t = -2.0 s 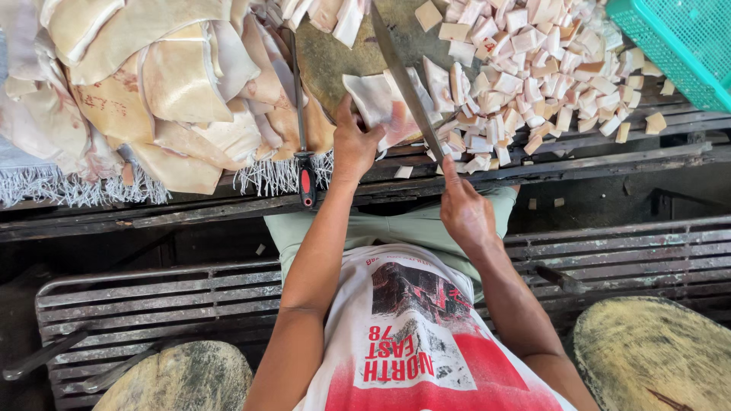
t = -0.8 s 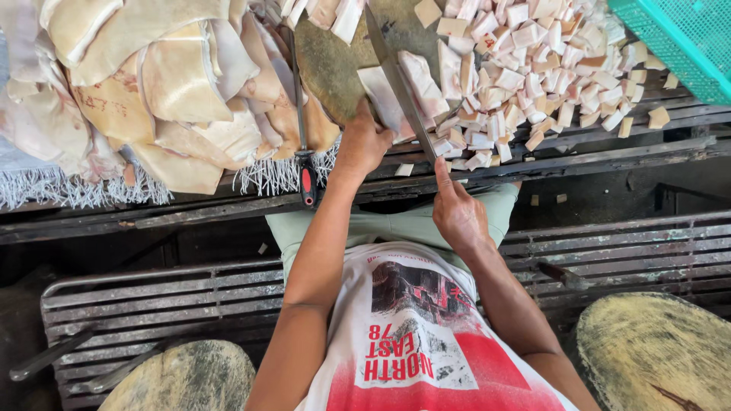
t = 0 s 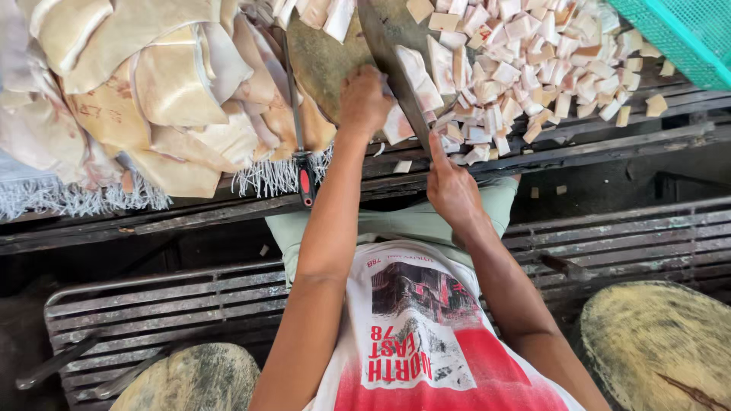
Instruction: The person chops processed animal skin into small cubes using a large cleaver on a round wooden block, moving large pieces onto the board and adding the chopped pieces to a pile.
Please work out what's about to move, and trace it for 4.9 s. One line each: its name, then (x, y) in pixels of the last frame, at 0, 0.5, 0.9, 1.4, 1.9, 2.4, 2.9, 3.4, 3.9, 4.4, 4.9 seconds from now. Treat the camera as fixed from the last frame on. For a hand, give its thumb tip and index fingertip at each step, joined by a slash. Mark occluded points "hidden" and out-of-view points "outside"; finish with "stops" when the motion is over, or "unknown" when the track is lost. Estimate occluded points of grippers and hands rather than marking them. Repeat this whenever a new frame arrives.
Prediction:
large cleaver: (396, 74) (535, 78) (522, 80) (503, 70) (458, 71) (472, 75) (536, 75) (532, 82) (529, 79) (508, 81) (468, 77)
pink-white skin slab: (400, 114) (413, 92) (428, 67) (428, 67) (404, 76) (418, 87) (435, 97) (416, 106) stops
left hand: (393, 96)/(379, 74) (417, 109)/(477, 63) (405, 110)/(465, 76) (372, 23)/outside (344, 93)/(364, 70) (407, 122)/(392, 89) (416, 127)/(409, 90) (388, 137)/(384, 107) (403, 132)/(398, 108) (409, 124)/(399, 107) (402, 126)/(393, 109)
right hand: (436, 172)/(439, 128) (510, 169)/(538, 138) (499, 172)/(526, 144) (490, 168)/(512, 136) (481, 179)/(491, 146) (487, 170)/(499, 139) (506, 171)/(526, 153) (503, 186)/(518, 159) (511, 183)/(519, 163) (500, 184)/(518, 165) (480, 203)/(478, 187)

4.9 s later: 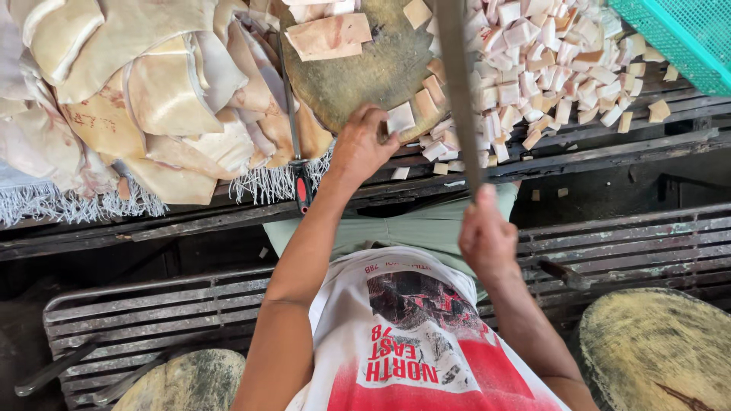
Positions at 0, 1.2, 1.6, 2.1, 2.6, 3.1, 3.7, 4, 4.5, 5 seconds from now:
large cleaver: (459, 86) (468, 81) (571, 91) (506, 85) (501, 87) (484, 86) (428, 102) (437, 94) (461, 83) (438, 91)
wide tan skin strip: (329, 37) (329, 37) (329, 37) (329, 37) (329, 37) (329, 37) (340, 45) (341, 55) (420, 120) (415, 126)
red-marked skin strip: hidden (396, 86) (411, 122) (408, 120) (411, 121) (420, 116) (409, 123) hidden hidden hidden
left hand: (394, 135)/(385, 118) (380, 90)/(383, 84) (382, 128)/(381, 119) (389, 124)/(386, 118) (394, 121)/(392, 113) (406, 119)/(401, 116) (325, 62)/(308, 21) (340, 71)/(328, 51) (394, 146)/(398, 117) (380, 146)/(387, 134)
right hand: (474, 211)/(473, 195) (489, 179)/(498, 148) (535, 201)/(568, 175) (505, 197)/(525, 171) (499, 201)/(518, 173) (496, 208)/(513, 180) (474, 222)/(478, 186) (480, 189)/(482, 158) (490, 183)/(499, 151) (475, 196)/(479, 164)

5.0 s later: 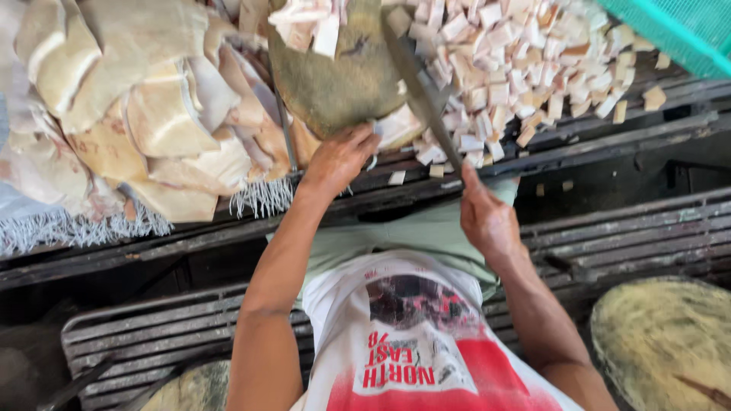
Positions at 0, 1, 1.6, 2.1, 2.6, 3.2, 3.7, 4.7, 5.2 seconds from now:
large cleaver: (420, 91) (419, 88) (422, 92) (427, 82) (430, 74) (334, 96) (435, 85) (486, 82) (432, 83)
long pinkish skin strip: hidden hidden hidden (328, 23) (342, 116) (304, 138) (359, 115) (390, 120) (394, 116)
left hand: (368, 150)/(374, 137) (383, 143)/(383, 130) (370, 122)/(363, 112) (334, 43)/(311, 28) (336, 139)/(335, 121) (291, 154)/(292, 138) (334, 135)/(337, 111) (378, 142)/(370, 119) (386, 135)/(379, 116)
right hand: (466, 194)/(466, 160) (468, 198)/(471, 165) (466, 208)/(473, 172) (470, 177)/(473, 146) (467, 178)/(471, 147) (436, 177)/(417, 150) (471, 187)/(478, 154) (485, 188)/(498, 167) (472, 194)/(474, 163)

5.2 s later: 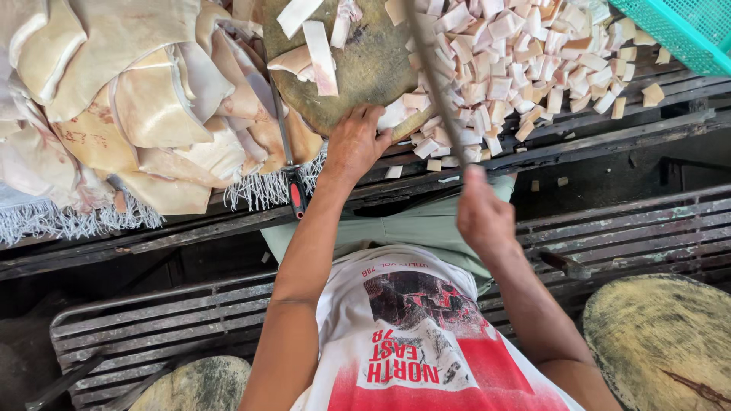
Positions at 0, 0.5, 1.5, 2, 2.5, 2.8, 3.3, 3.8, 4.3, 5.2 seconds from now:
large cleaver: (434, 80) (427, 83) (425, 82) (524, 79) (502, 81) (456, 79) (429, 85) (425, 85) (409, 131) (500, 78)
pale skin strip: (320, 58) (320, 58) (366, 93) (383, 115) (393, 115) (391, 116) (386, 115) (395, 105) hidden hidden
ragged fatty skin strip: (345, 21) (345, 21) (345, 21) (345, 21) (345, 21) (345, 21) (345, 21) (345, 21) outside (375, 119)
left hand: (386, 132)/(380, 112) (390, 128)/(379, 112) (357, 106)/(360, 92) (371, 140)/(362, 112) (378, 137)/(376, 110) (380, 132)/(376, 111) (383, 133)/(375, 114) (351, 94)/(340, 71) (345, 35)/(338, 16) (355, 136)/(357, 118)
right hand: (472, 193)/(475, 162) (452, 197)/(455, 162) (469, 177)/(471, 146) (506, 190)/(527, 163) (498, 186)/(506, 165) (482, 191)/(492, 161) (471, 193)/(480, 158) (465, 193)/(475, 157) (462, 219)/(464, 185) (493, 194)/(514, 168)

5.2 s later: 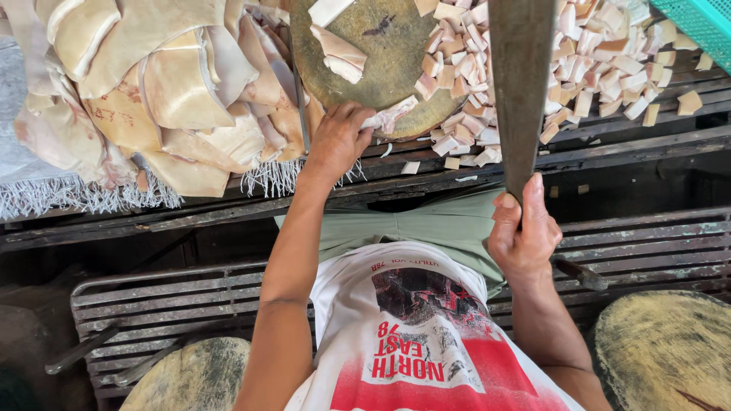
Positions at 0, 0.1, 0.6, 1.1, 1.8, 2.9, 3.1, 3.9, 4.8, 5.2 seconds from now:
large cleaver: (522, 80) (478, 80) (513, 80) (511, 83) (408, 92) outside (522, 27) (430, 63) (528, 79) (454, 77)
ragged fatty skin strip: (391, 115) (392, 113) (404, 108) (405, 109) (401, 111) hidden hidden hidden hidden hidden
curled tan skin strip: (338, 48) (338, 48) (338, 48) (338, 48) (338, 48) (388, 43) (418, 78) (420, 95) stops
left hand: (369, 132)/(372, 113) (372, 129)/(372, 111) (393, 122)/(390, 107) (400, 122)/(395, 104) (380, 120)/(374, 105) (382, 51)/(392, 53) (420, 88)/(416, 83) (409, 112)/(402, 96) (412, 114)/(402, 101) (342, 88)/(341, 52)
right hand: (506, 199)/(530, 174) (485, 195)/(500, 166) (504, 187)/(518, 171) (495, 203)/(513, 173) (456, 205)/(457, 170) (557, 75)/(564, 37) (525, 117)/(542, 78) (477, 177)/(478, 140) (503, 183)/(519, 165) (479, 194)/(493, 160)

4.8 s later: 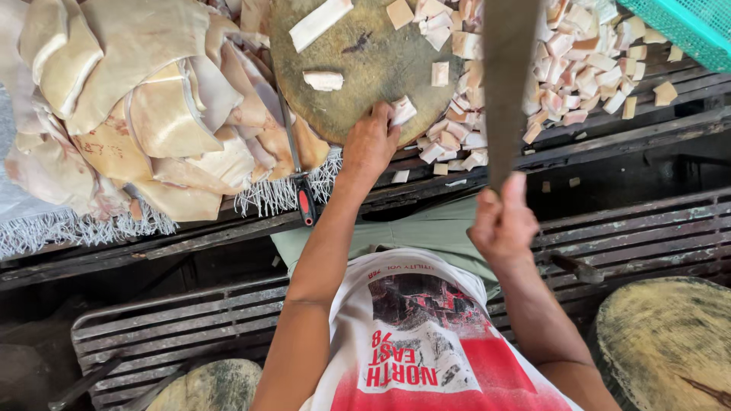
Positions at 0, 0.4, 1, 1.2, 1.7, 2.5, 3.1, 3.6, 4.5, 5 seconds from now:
large cleaver: (507, 86) (436, 89) (446, 75) (444, 77) (437, 79) (432, 90) (442, 83) (437, 82) (419, 96) (407, 100)
short white fatty piece: (323, 80) (329, 82) (392, 113) (396, 113) (393, 111) (414, 94) hidden hidden hidden hidden
flat white skin strip: (321, 22) (321, 22) (321, 22) (321, 22) (321, 22) (321, 22) (321, 22) (339, 15) (398, 127) (395, 126)
left hand: (398, 125)/(388, 114) (329, 105)/(324, 72) (394, 116)/(388, 98) (389, 116)/(379, 112) (388, 128)/(381, 111) (344, 89)/(332, 62) (410, 100)/(413, 90) (339, 53)/(326, 24) (375, 150)/(378, 129) (386, 148)/(381, 135)
right hand: (492, 187)/(507, 169) (470, 200)/(480, 166) (480, 171)/(486, 141) (476, 177)/(483, 144) (467, 190)/(477, 161) (469, 196)/(476, 162) (470, 185)/(477, 152) (478, 181)/(480, 148) (466, 191)/(465, 157) (462, 197)/(463, 162)

